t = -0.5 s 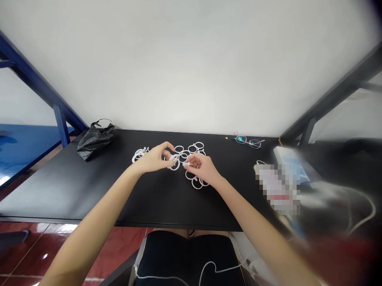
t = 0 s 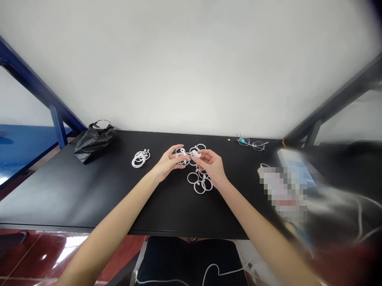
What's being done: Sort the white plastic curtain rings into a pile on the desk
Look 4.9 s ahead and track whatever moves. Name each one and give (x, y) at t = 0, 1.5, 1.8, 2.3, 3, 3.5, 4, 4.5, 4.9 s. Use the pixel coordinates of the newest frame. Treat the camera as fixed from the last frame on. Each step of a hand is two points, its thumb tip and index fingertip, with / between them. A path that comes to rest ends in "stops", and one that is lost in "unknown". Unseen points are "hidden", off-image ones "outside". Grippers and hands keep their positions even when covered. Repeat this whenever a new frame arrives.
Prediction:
bunch of white plastic curtain rings: (183, 156) (182, 162) (189, 165) (187, 167) (189, 167) (179, 160) (177, 159) (179, 161) (180, 154)
left hand: (187, 156)/(184, 146) (177, 146)/(193, 150) (190, 160)/(194, 150) (186, 162)/(196, 153) (185, 161)/(193, 155) (179, 148)/(190, 149) (179, 146)/(188, 151) (175, 143)/(188, 150) (182, 156)/(192, 167)
right hand: (193, 158)/(197, 153) (186, 170)/(191, 152) (185, 171)/(185, 161) (183, 175)/(182, 161) (183, 174)/(185, 164) (189, 179)/(190, 171) (191, 177)/(191, 180) (191, 163)/(191, 162) (187, 171)/(182, 166)

